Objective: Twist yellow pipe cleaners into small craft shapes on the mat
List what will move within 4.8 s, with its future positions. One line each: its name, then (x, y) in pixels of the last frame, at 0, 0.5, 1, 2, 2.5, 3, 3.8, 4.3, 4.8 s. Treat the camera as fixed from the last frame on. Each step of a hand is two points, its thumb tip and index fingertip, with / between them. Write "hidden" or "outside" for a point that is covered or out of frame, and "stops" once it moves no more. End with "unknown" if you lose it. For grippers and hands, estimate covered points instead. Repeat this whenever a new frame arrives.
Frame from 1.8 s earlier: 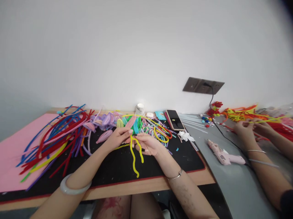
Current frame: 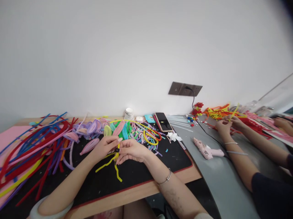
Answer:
right hand: (118, 151)/(120, 151) (119, 154)/(121, 154) (118, 150)/(120, 157) (121, 151)/(118, 158) (117, 156)/(114, 161) (117, 148)/(116, 152) (119, 147)/(116, 153) (117, 148)/(114, 154) (115, 152)/(117, 156)

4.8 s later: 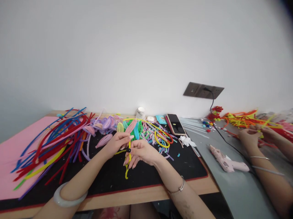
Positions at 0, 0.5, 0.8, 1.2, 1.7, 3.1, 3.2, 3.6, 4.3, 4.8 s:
yellow twisted pipe cleaner: (130, 153) (138, 137) (138, 136) (138, 137) (131, 151) (132, 143) stops
left hand: (132, 137)/(127, 146) (137, 143)/(137, 136) (137, 142)/(138, 135) (136, 140)/(137, 134) (134, 136)/(131, 143) (133, 137)/(128, 141) (133, 137)/(128, 141) (136, 139)/(134, 142) (133, 136)/(127, 142) (134, 137)/(130, 141)
right hand: (129, 150)/(129, 154) (136, 136)/(139, 141) (137, 136)/(140, 141) (139, 135)/(142, 140) (130, 147)/(131, 152) (133, 145)/(135, 147) stops

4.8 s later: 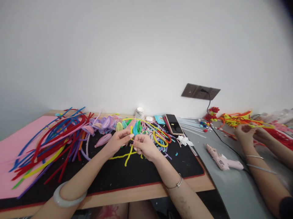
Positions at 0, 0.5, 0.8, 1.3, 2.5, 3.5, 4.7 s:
yellow twisted pipe cleaner: (132, 142) (132, 142) (132, 140) (132, 138) (131, 134) (130, 134) (132, 139)

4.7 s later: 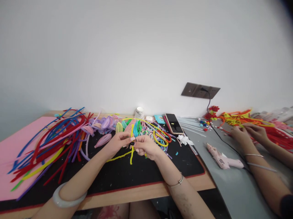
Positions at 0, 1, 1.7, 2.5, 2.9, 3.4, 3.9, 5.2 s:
yellow twisted pipe cleaner: (132, 139) (131, 139) (129, 134) stops

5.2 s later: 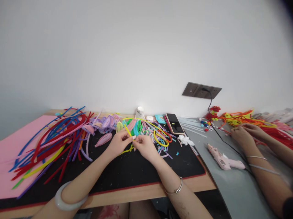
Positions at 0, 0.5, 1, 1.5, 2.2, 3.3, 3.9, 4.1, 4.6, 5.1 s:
left hand: (134, 136)/(128, 142) (135, 137)/(133, 140) (134, 137)/(129, 141) (134, 136)/(129, 140) (135, 138)/(129, 143) (135, 138)/(134, 142) (133, 134)/(128, 141) (133, 134)/(128, 141) (135, 137)/(134, 137) (133, 136)/(130, 140)

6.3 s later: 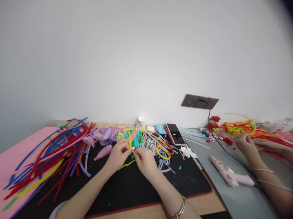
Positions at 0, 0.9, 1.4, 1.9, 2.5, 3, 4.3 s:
left hand: (133, 148)/(127, 154) (134, 147)/(130, 154) (136, 149)/(135, 152) (134, 147)/(129, 154) (136, 148)/(135, 151) (133, 147)/(128, 153) (135, 147)/(133, 151)

